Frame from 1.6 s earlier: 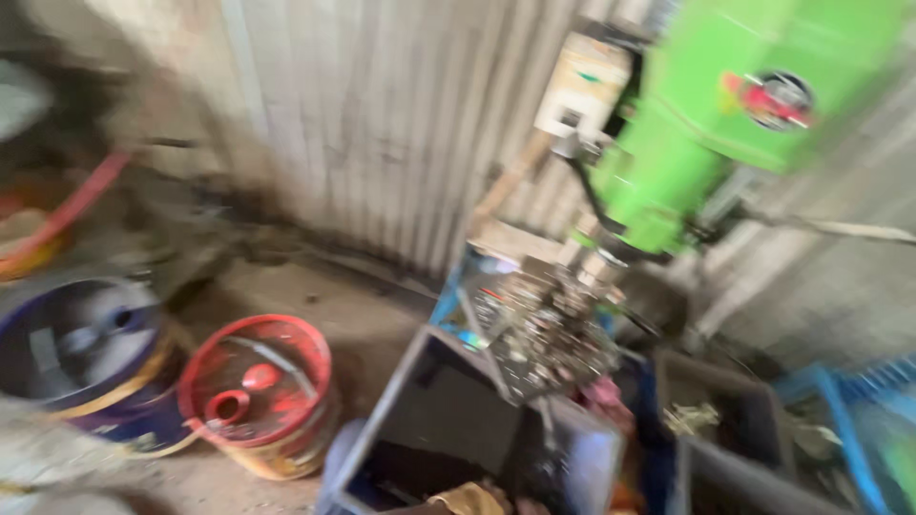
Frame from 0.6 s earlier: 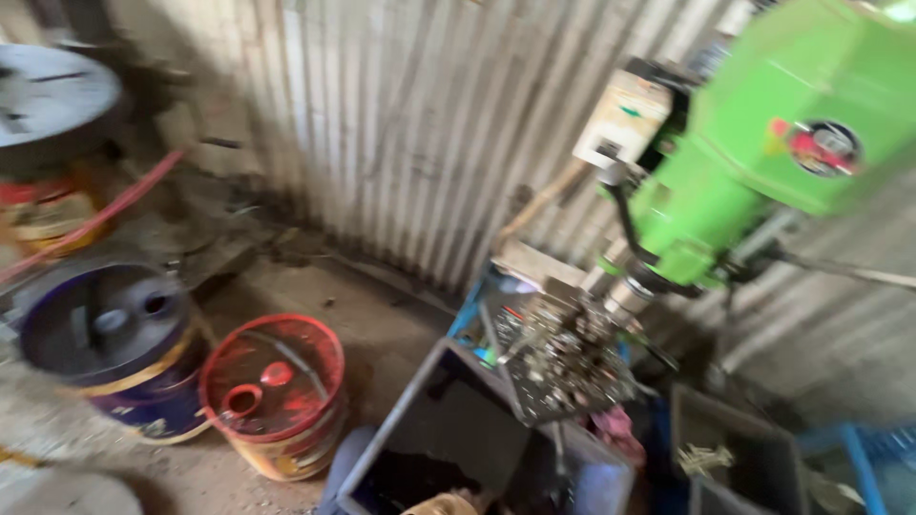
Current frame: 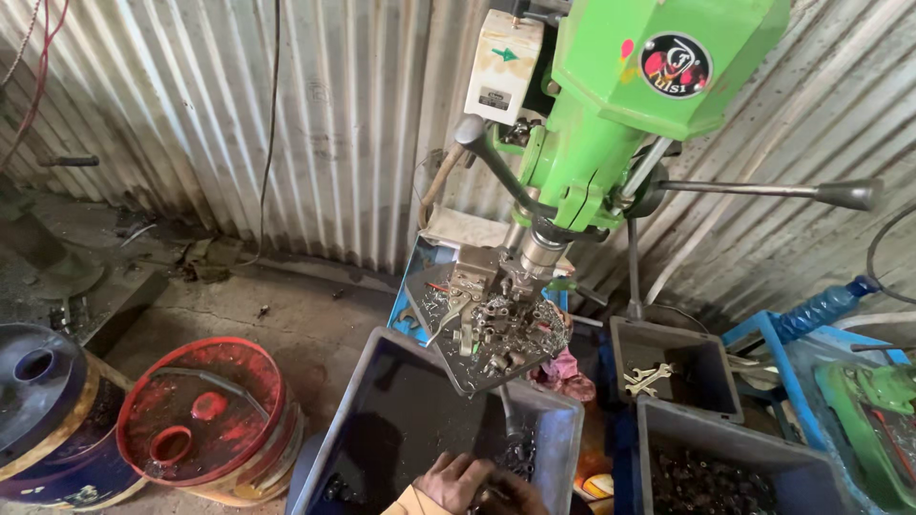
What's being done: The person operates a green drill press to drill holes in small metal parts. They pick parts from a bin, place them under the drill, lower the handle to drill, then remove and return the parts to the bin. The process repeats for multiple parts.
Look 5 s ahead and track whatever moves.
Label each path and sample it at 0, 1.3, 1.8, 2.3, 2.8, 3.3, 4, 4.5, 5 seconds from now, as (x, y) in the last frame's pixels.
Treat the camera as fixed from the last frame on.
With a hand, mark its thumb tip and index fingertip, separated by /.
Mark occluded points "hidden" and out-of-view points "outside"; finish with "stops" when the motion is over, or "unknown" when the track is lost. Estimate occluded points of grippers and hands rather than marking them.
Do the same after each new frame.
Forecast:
drill press feed handle: (766, 189) (766, 189) (766, 189) (740, 215) (714, 225) (708, 231) (697, 237) (690, 237) (680, 264)
metal jig clamp lever: (448, 315) (465, 304) (478, 299) stops
small dark metal part: (490, 491) (506, 305) (517, 297) stops
left hand: (481, 482)/(493, 456) (484, 332)/(484, 308) (460, 252)/(455, 234) (478, 250)/(477, 238) (480, 248)/(478, 235) (478, 245)/(474, 231) (473, 246)/(472, 232) (471, 245)/(470, 232) (468, 248)/(465, 231)
right hand: (472, 477)/(472, 451) (522, 294)/(524, 288) (621, 294)/(614, 306) outside/(833, 257) (884, 266)/(796, 305) (869, 276)/(783, 325) (847, 294)/(769, 340) (835, 304)/(753, 346) (792, 335)/(722, 354)

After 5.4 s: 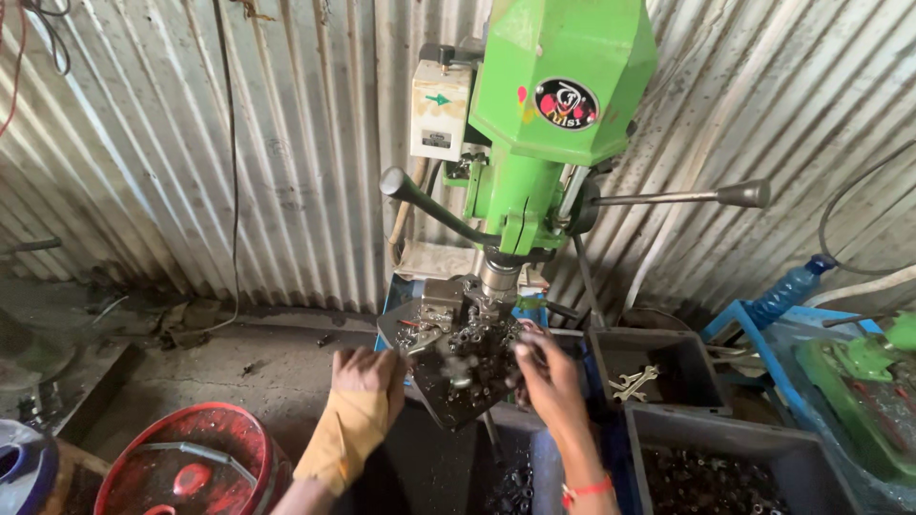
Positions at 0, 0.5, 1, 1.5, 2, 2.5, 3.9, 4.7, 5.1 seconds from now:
drill press feed handle: (680, 196) (680, 196) (680, 196) (680, 196) (680, 196) (680, 196) (651, 241) (644, 247) (641, 250)
metal jig clamp lever: (415, 348) (409, 370) (413, 365) (413, 351) (413, 351) (413, 351) (452, 331) stops
small dark metal part: (481, 333) (496, 343) (532, 369) hidden hidden hidden hidden hidden hidden
small dark metal part: hidden hidden hidden hidden (494, 378) (487, 342) (489, 325) stops
left hand: (406, 361)/(397, 367) (403, 406)/(392, 381) (413, 387)/(406, 356) (391, 443)/(385, 424) (467, 455)/(471, 426) (444, 368)/(443, 350) (439, 275)/(437, 269) stops
right hand: (522, 347)/(521, 335) (498, 342)/(499, 336) (537, 382)/(537, 367) (569, 474)/(559, 456) (508, 383)/(496, 384) (491, 322)/(491, 323) (788, 276)/(720, 314) (770, 289)/(709, 334) (761, 297)/(707, 343)

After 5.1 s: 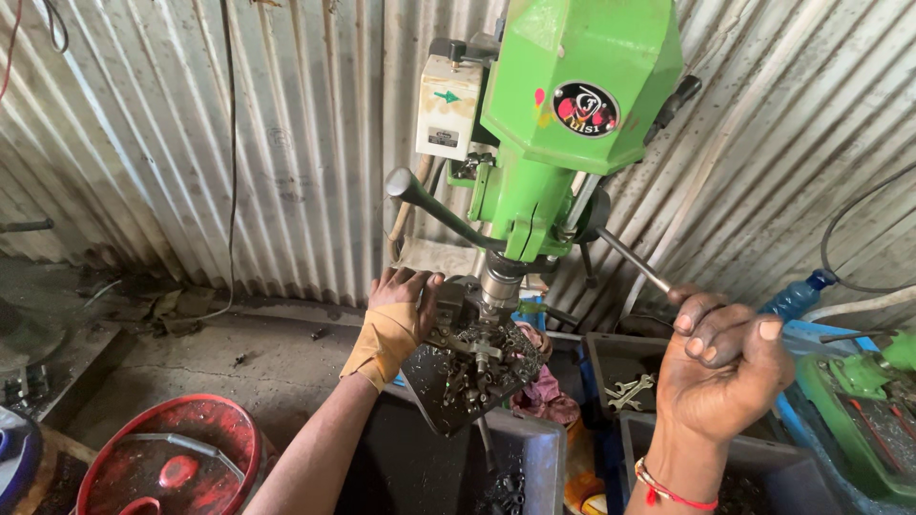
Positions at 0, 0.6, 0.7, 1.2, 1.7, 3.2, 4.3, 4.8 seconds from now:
drill press feed handle: (648, 270) (644, 275) (643, 275) (635, 292) (695, 212) (695, 212) (670, 251) (665, 262)
metal jig clamp lever: (449, 339) (448, 340) (447, 341) (446, 343) (412, 360) (410, 355) (445, 338) (449, 337)
left hand: (436, 280)/(432, 277) (435, 281)/(431, 278) (434, 281)/(431, 280) (427, 289)/(421, 285) (399, 390)/(394, 387) (395, 386)/(386, 389) (436, 280)/(431, 278) (438, 277)/(436, 275)
right hand: (775, 332)/(716, 374) (770, 340)/(709, 384) (767, 342)/(707, 386) (730, 368)/(684, 381) (488, 343)/(497, 334) (476, 344)/(480, 326) (837, 295)/(755, 317) (815, 313)/(749, 332)

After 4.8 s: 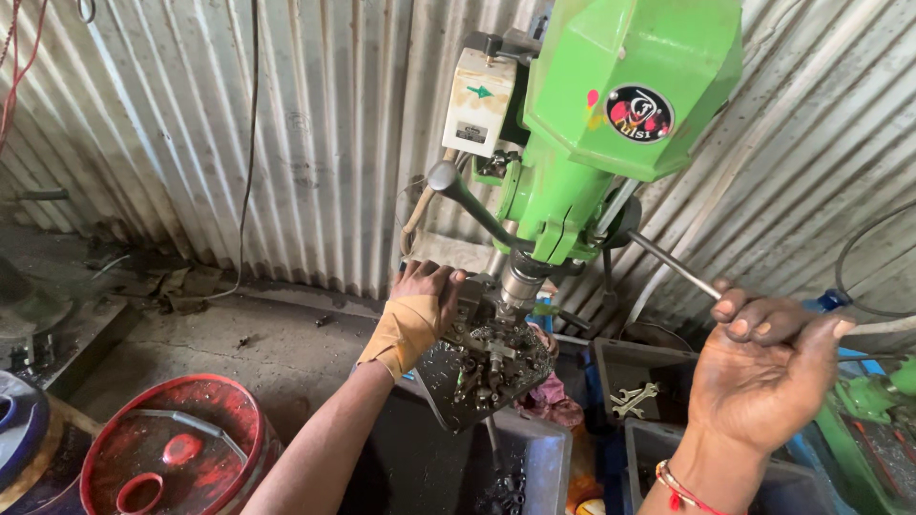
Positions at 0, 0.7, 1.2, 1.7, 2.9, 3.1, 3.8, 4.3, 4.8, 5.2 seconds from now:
drill press feed handle: (690, 276) (680, 280) (679, 283) (674, 296) (741, 232) (741, 232) (741, 232) (741, 232) (728, 257) (705, 278)
metal jig clamp lever: (464, 336) (467, 335) (470, 335) (469, 340) (425, 365) (423, 368) (422, 362) (444, 344) (463, 347) (465, 344)
small dark metal part: (504, 336) (504, 336) (504, 336) (504, 336) (629, 418) hidden hidden hidden hidden hidden
left hand: (459, 276)/(456, 273) (462, 272)/(458, 272) (465, 274)/(461, 272) (463, 277)/(458, 275) (409, 393)/(405, 391) (406, 397)/(405, 395) (405, 394)/(404, 389) (412, 326)/(413, 297) (463, 282)/(450, 291) (465, 281)/(455, 286)
right hand: (848, 339)/(778, 353) (824, 348)/(744, 365) (818, 353)/(744, 374) (800, 373)/(727, 389) (614, 412)/(627, 393) (536, 370)/(545, 353) (496, 350)/(505, 340) (719, 331)/(731, 328) outside/(806, 309) (872, 339)/(794, 348)

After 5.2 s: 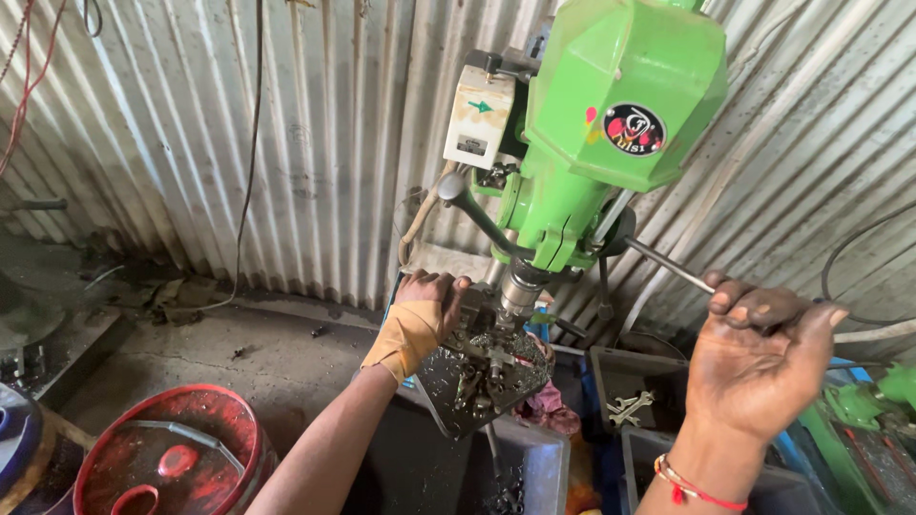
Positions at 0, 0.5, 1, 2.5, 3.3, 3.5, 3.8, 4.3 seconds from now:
drill press feed handle: (690, 278) (673, 278) (672, 282) (656, 305) (722, 233) stops
metal jig clamp lever: (464, 343) (467, 342) (468, 342) (469, 343) (431, 364) stops
small dark metal part: (502, 342) (502, 342) (502, 342) (502, 342) (566, 391) (662, 456) hidden hidden
left hand: (463, 283)/(454, 288) (464, 279)/(456, 286) (465, 278)/(458, 283) (468, 283)/(460, 286) (414, 389)/(410, 389) (416, 389)/(410, 390) (417, 391)/(410, 395) (416, 388)/(412, 388)
right hand: (839, 327)/(770, 338) (811, 340)/(741, 351) (803, 349)/(737, 356) (771, 384)/(706, 382) (584, 409)/(579, 383) (645, 438)/(658, 412) (519, 397)/(526, 378) (512, 373)/(524, 365)

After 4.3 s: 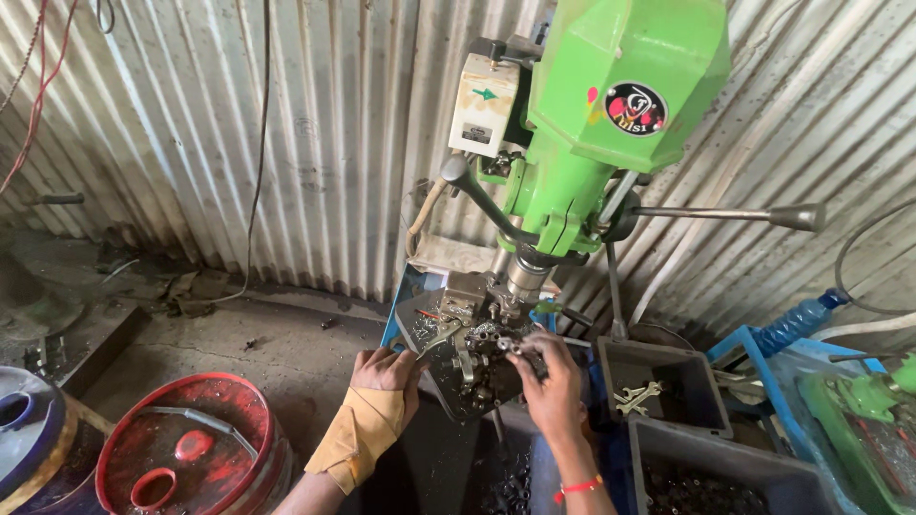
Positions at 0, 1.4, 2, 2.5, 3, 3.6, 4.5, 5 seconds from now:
drill press feed handle: (724, 213) (739, 215) (693, 252) (682, 255) (678, 263) (669, 264) (667, 271) (671, 292)
metal jig clamp lever: (434, 342) (456, 324) (468, 326) stops
small dark metal part: (508, 345) (509, 325) stops
left hand: (419, 369)/(416, 368) (447, 290)/(440, 275) (479, 269)/(468, 271) (481, 269)/(470, 270) (481, 270)/(468, 272) (479, 269)/(468, 272) (478, 272)/(466, 275) (470, 274)/(461, 265)
right hand: (513, 356)/(526, 347) (874, 235)/(811, 218) (838, 308)/(756, 312) (818, 316)/(749, 322) (806, 323)/(741, 331) (793, 328)/(728, 339) (786, 339)/(719, 350) (733, 365)/(702, 345)

